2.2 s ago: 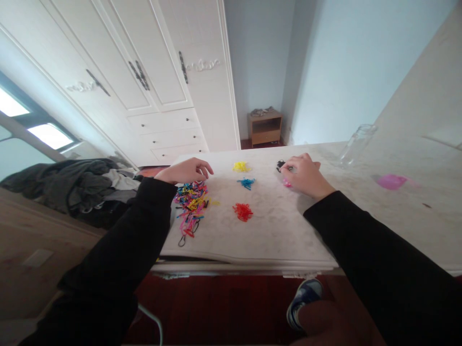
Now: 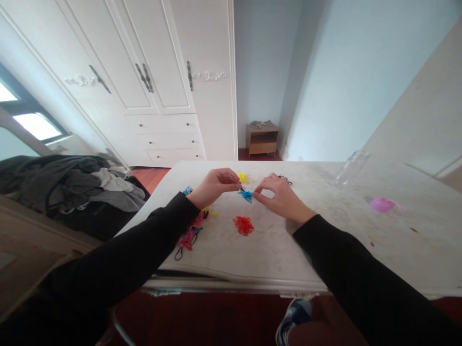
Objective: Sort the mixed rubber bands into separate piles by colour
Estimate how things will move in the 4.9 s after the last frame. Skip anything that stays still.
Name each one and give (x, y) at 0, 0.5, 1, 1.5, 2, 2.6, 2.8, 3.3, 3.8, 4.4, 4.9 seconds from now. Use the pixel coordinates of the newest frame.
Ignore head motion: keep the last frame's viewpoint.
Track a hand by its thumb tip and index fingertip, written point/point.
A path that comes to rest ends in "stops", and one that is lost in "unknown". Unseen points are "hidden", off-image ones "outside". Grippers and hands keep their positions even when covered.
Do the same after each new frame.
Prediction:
black rubber band: (241, 188) (241, 183) (243, 185) (242, 184) (244, 186) (268, 174) (282, 176) hidden hidden hidden hidden
pink rubber band: hidden hidden hidden (241, 189) (241, 190) (242, 190) (241, 191) (243, 187) (245, 191) (292, 178) (288, 194)
yellow rubber band: (214, 214) (214, 214) (214, 214) (214, 214) (214, 214) (214, 214) (214, 214) (214, 214) (214, 214) (217, 215) (227, 204)
left hand: (244, 188)/(237, 183) (242, 184)/(235, 181) (241, 186)/(234, 181) (243, 187)/(235, 182) (245, 190)/(237, 185) (245, 189)/(238, 187) (245, 185)/(237, 186) (245, 184)/(238, 186) (246, 193)/(240, 190) (215, 217)/(217, 212) (227, 205)/(223, 204)
right hand: (252, 194)/(257, 198) (242, 185)/(243, 189) (246, 190)/(248, 196) (250, 194)/(251, 194) (248, 194)/(250, 192) (272, 178)/(271, 179) (287, 175)/(287, 177) (247, 189)/(250, 190) (250, 192)/(250, 195) (295, 178)/(296, 180) (292, 193)/(292, 194)

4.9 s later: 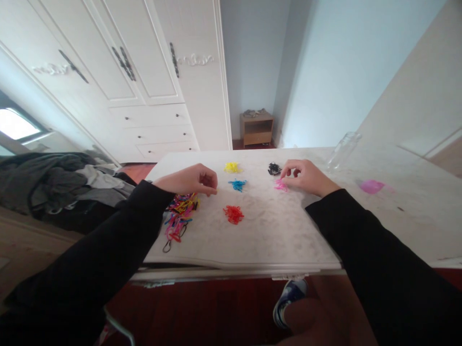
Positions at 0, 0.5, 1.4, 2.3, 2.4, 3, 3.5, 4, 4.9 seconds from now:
yellow rubber band: (216, 194) (221, 189) (228, 168) hidden hidden hidden hidden hidden hidden
left hand: (217, 195)/(213, 194) (222, 196)/(219, 190) (222, 178)/(228, 168) (202, 187)/(209, 182) (202, 186)/(209, 180) (206, 187)/(209, 181) (206, 194)/(211, 187) (206, 194)/(211, 190) (229, 191)/(224, 182)
right hand: (283, 179)/(283, 181) (276, 181)/(278, 183) (275, 180)/(278, 183) (274, 182)/(278, 186) (274, 182)/(278, 186) (274, 183)/(278, 186) (275, 181)/(279, 184) (275, 181)/(279, 185) (265, 181)/(268, 184)

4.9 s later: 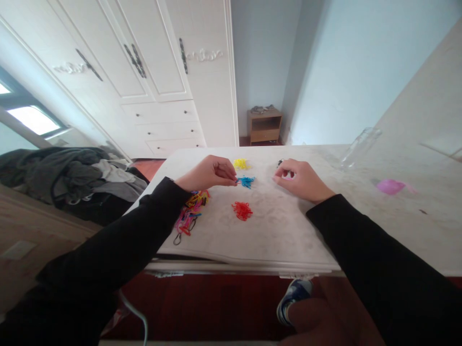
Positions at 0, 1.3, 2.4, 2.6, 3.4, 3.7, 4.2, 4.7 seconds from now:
red rubber band: (237, 180) (242, 181) (244, 202) hidden hidden hidden hidden hidden
pink rubber band: hidden hidden (239, 180) (240, 180) (241, 182) (241, 183) (241, 181) (248, 180)
right hand: (274, 178)/(277, 182) (244, 184)/(246, 186) (248, 203)/(246, 208) (248, 200)/(247, 202) (249, 198)/(241, 190) (249, 198)/(240, 191) (250, 191)/(244, 189) (255, 182)/(255, 187)

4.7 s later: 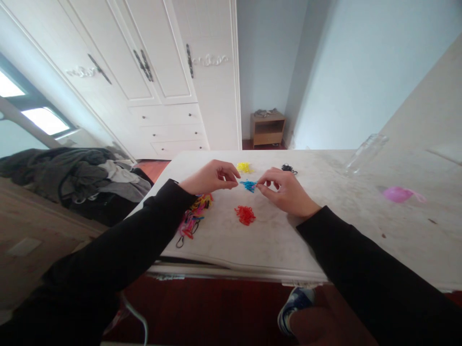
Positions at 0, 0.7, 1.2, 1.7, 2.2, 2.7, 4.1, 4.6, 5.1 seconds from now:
pink rubber band: (252, 185) (310, 178) (298, 186) hidden hidden hidden hidden hidden hidden
pink rubber band: hidden hidden hidden hidden (224, 193) (235, 198) hidden (242, 186) (245, 185)
black rubber band: hidden hidden (219, 194) (224, 187) (225, 188) (232, 190) hidden hidden hidden
left hand: (238, 186)/(237, 182) (212, 203)/(221, 199) (221, 193)/(227, 186) (228, 191)/(229, 187) (229, 192)/(232, 185) (232, 192)/(234, 187) (237, 198)/(239, 198) (243, 185)/(242, 180) (245, 184)/(242, 178)
right hand: (259, 186)/(259, 192) (313, 167)/(311, 178) (303, 175)/(299, 185) (302, 176)/(301, 186) (300, 176)/(302, 188) (301, 177)/(302, 188) (299, 180)/(302, 191) (269, 195)/(262, 187) (252, 203)/(245, 193)

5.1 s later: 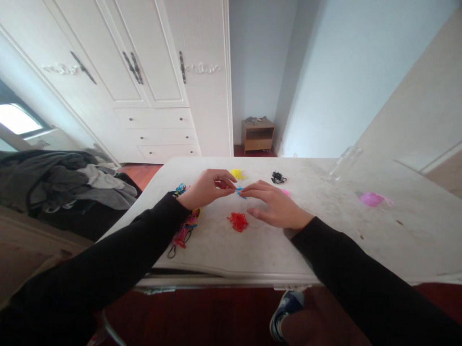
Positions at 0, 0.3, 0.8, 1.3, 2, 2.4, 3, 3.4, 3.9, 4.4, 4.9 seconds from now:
pink rubber band: (238, 192) (281, 187) (285, 191) hidden hidden hidden hidden hidden hidden hidden hidden
black rubber band: hidden hidden (234, 190) (235, 186) (275, 170) (275, 173) hidden hidden hidden hidden hidden
red rubber band: hidden (230, 195) (225, 196) (226, 191) (232, 188) (234, 187) (227, 221) stops
left hand: (238, 191)/(235, 185) (238, 192)/(234, 185) (239, 188)/(233, 185) (238, 186)/(233, 183) (238, 185)/(232, 182) (236, 186)/(234, 183) (236, 185)/(230, 177) (238, 189)/(233, 182) (237, 186)/(229, 177) (238, 188)/(231, 182) (239, 189)/(232, 183)
right hand: (245, 210)/(238, 200) (280, 178)/(280, 190) (282, 179)/(286, 193) (237, 194)/(237, 193) (275, 168)/(277, 168) (276, 172)/(276, 174) (237, 213)/(238, 210) (238, 194)/(238, 194) (234, 203)/(235, 208) (238, 196)/(233, 199) (242, 193)/(237, 197)

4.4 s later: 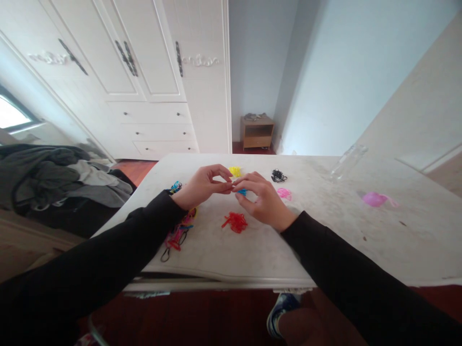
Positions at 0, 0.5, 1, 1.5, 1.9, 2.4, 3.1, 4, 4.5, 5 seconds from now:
black rubber band: (234, 187) (235, 190) (280, 173) hidden hidden hidden hidden hidden hidden hidden
yellow rubber band: hidden hidden hidden (234, 186) (236, 189) (236, 189) (236, 187) (235, 186) (219, 169) (226, 172)
left hand: (237, 187)/(230, 180) (238, 188)/(230, 182) (236, 187)/(229, 180) (236, 189)/(230, 179) (238, 193)/(233, 182) (237, 191)/(234, 180) (238, 190)/(236, 184) (237, 190)/(235, 186) (220, 170)/(219, 171) (220, 176)/(223, 175)
right hand: (237, 195)/(232, 198) (241, 192)/(236, 196) (282, 171)/(281, 178) (260, 181)/(260, 185) (237, 194)/(237, 195) (240, 194)/(242, 196) (240, 192)/(241, 192) (244, 191)/(244, 194) (255, 184)/(252, 185) (256, 186)/(253, 187)

